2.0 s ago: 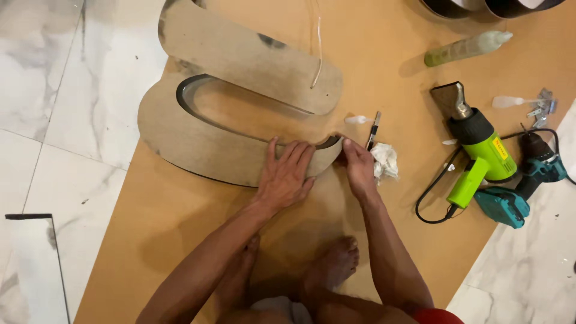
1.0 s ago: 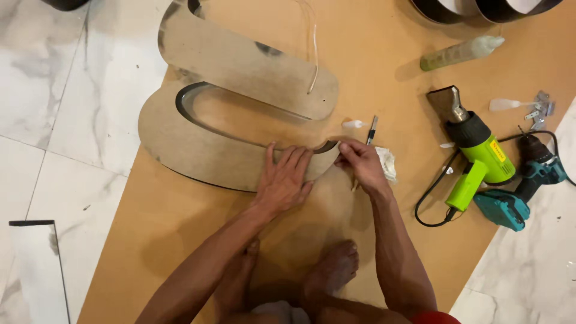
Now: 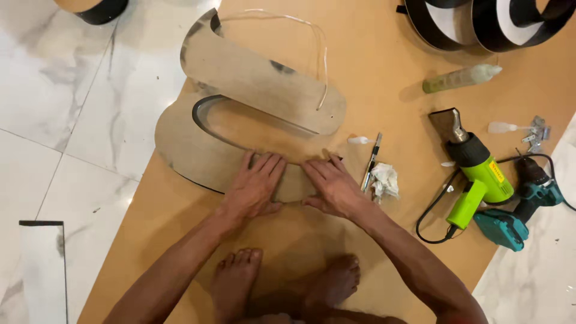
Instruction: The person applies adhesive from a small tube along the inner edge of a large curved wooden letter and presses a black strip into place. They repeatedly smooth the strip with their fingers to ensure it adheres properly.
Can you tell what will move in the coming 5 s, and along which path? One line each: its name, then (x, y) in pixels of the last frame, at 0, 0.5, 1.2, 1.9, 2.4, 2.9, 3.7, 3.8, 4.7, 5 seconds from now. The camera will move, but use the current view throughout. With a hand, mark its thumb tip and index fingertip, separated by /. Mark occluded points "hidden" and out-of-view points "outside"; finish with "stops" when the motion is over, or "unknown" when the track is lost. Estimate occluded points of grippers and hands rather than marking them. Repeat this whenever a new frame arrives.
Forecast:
left hand: (279, 207)/(285, 161) (263, 209)/(274, 158) (253, 206)/(269, 159) (281, 200)/(296, 164) (287, 203)/(298, 166) (301, 183)/(306, 170) (295, 169)/(301, 168) (298, 170)/(301, 168) (299, 173)/(304, 167) (299, 184)/(304, 166)
right hand: (303, 202)/(301, 163) (303, 201)/(303, 164) (295, 203)/(295, 162) (308, 197)/(310, 167) (300, 201)/(307, 166) (299, 201)/(308, 166) (314, 178)/(310, 170) (314, 176)/(309, 170) (310, 201)/(306, 168) (310, 196)/(307, 167)

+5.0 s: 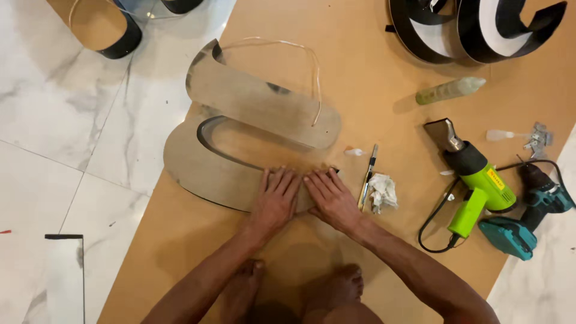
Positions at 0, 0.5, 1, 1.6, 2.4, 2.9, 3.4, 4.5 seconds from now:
left hand: (297, 194)/(301, 177) (304, 208)/(304, 182) (304, 209)/(306, 185) (303, 209)/(306, 186) (295, 212)/(295, 181) (270, 216)/(274, 168) (277, 209)/(274, 171) (304, 211)/(304, 174)
right hand: (309, 205)/(303, 178) (310, 207)/(304, 177) (308, 208)/(303, 178) (306, 186)/(303, 178) (307, 184)/(294, 175) (291, 182)/(285, 174) (279, 208)/(283, 173) (311, 209)/(308, 177)

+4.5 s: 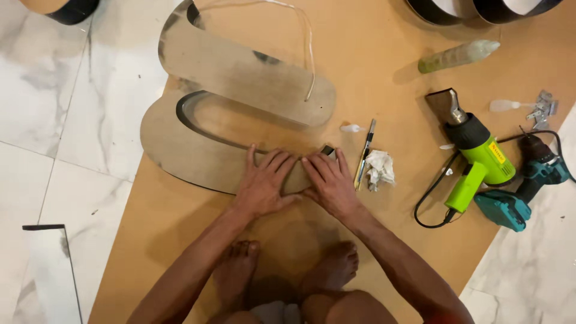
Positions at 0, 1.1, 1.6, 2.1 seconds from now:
left hand: (299, 195)/(299, 156) (295, 167)/(302, 162) stops
right hand: (306, 192)/(303, 159) (313, 169)/(309, 161) (313, 167)/(312, 161) (314, 167)/(322, 155)

